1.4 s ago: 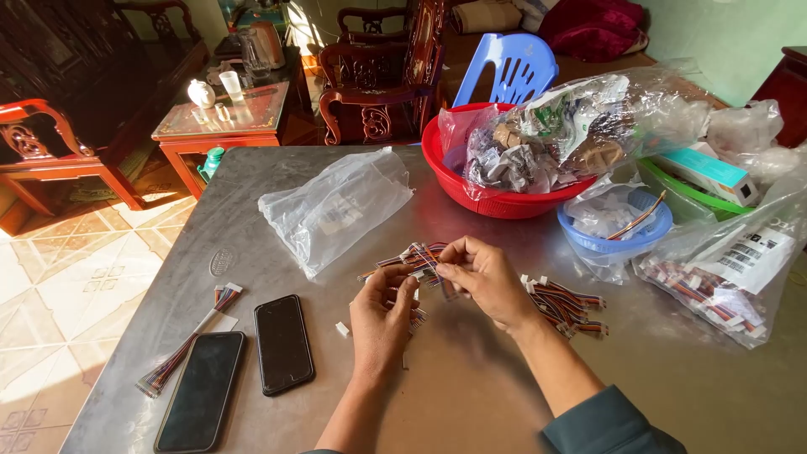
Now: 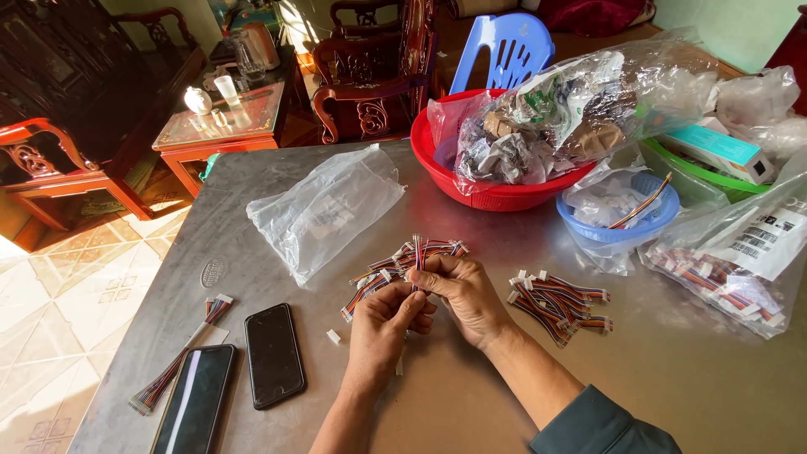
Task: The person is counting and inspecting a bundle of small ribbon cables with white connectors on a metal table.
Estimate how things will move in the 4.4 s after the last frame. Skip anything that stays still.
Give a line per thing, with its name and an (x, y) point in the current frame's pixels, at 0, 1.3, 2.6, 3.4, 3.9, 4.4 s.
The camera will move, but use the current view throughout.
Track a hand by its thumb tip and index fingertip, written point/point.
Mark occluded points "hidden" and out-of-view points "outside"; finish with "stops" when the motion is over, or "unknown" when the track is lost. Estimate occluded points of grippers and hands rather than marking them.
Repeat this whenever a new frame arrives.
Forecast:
multicolored ribbon cable: (419, 267) (416, 280) (428, 276) (421, 269) (433, 278) (401, 268)
left hand: (421, 294)/(428, 299) (409, 284)/(407, 291) (430, 302)/(432, 310) (425, 297)/(428, 306) (435, 302)/(434, 315) (408, 286)/(410, 290)
right hand: (410, 273)/(421, 285) (406, 288)/(420, 301) (423, 266)/(429, 267) (411, 284)/(423, 294) (429, 257)/(438, 266) (410, 278)/(407, 279)

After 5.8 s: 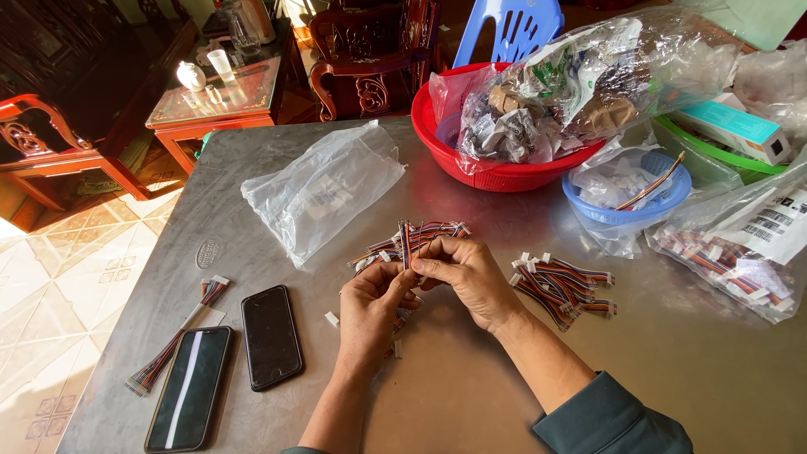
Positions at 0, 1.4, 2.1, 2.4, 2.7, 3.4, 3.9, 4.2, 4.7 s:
multicolored ribbon cable: (406, 250) (411, 248) (414, 250) (416, 252) (418, 303) (449, 231) (455, 244) (443, 265) (434, 258)
small white connector housing: (396, 348) (396, 348) (396, 348) (396, 348) (396, 348) (391, 291) (393, 289) (395, 269) (409, 262)
left hand: (413, 270)/(414, 273) (411, 269)/(414, 269) (413, 270)/(417, 270) (415, 272)/(419, 272) (320, 256)/(345, 245) (399, 288)/(399, 279) (409, 283)/(406, 288) (398, 265)/(401, 264) (397, 266)/(406, 256)
right hand: (408, 261)/(410, 260) (408, 260)/(410, 258) (407, 264)/(411, 260) (405, 262)/(408, 256) (404, 282)/(407, 287) (439, 238)/(435, 232) (442, 242)/(444, 242) (419, 266)/(429, 268) (418, 262)/(424, 269)

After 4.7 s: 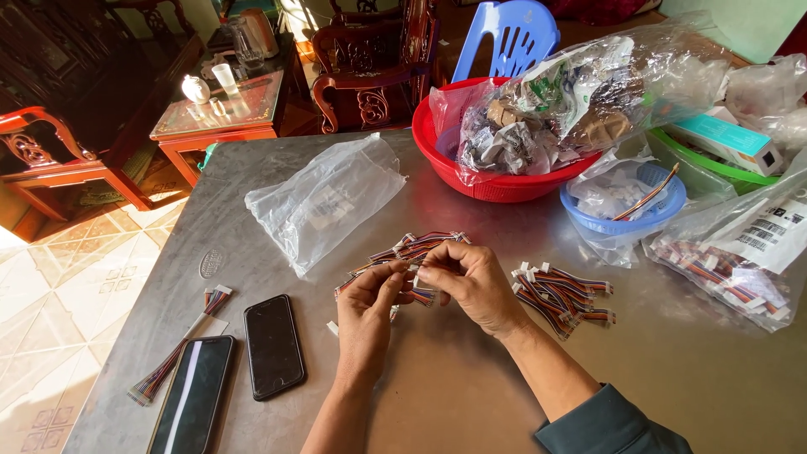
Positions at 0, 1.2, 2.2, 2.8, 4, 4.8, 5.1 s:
right hand: (419, 271)/(424, 278) (425, 280)/(429, 280) (417, 277)/(420, 274) (412, 287)/(414, 280) (421, 273)/(425, 274) (428, 272)/(433, 278) (428, 272)/(435, 278)

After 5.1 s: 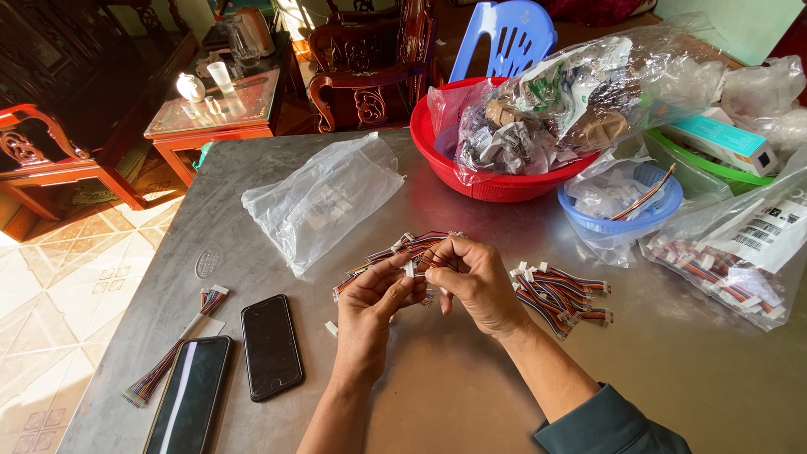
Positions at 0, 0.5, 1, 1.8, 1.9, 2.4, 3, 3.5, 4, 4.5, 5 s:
left hand: (410, 279)/(409, 255) (406, 278)/(408, 253) (407, 278)/(408, 254) (404, 278)/(405, 265) (403, 274)/(407, 267) (400, 272)/(408, 273) (401, 272)/(408, 278) (403, 274)/(408, 278) (409, 285)/(408, 267) (411, 282)/(410, 259) (410, 282)/(409, 258)

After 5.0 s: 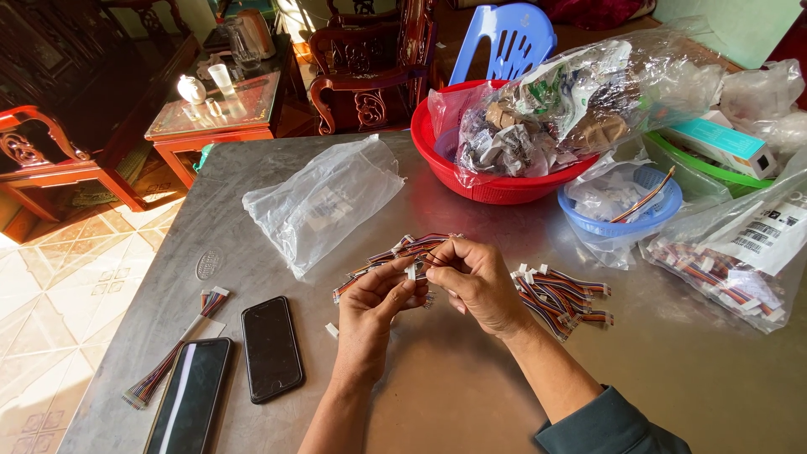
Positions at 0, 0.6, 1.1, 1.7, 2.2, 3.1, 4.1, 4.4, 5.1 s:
left hand: (411, 283)/(411, 259) (409, 281)/(409, 256) (411, 281)/(411, 259) (410, 282)/(408, 266) (405, 276)/(408, 276) (405, 276)/(408, 277) (413, 283)/(412, 260) stops

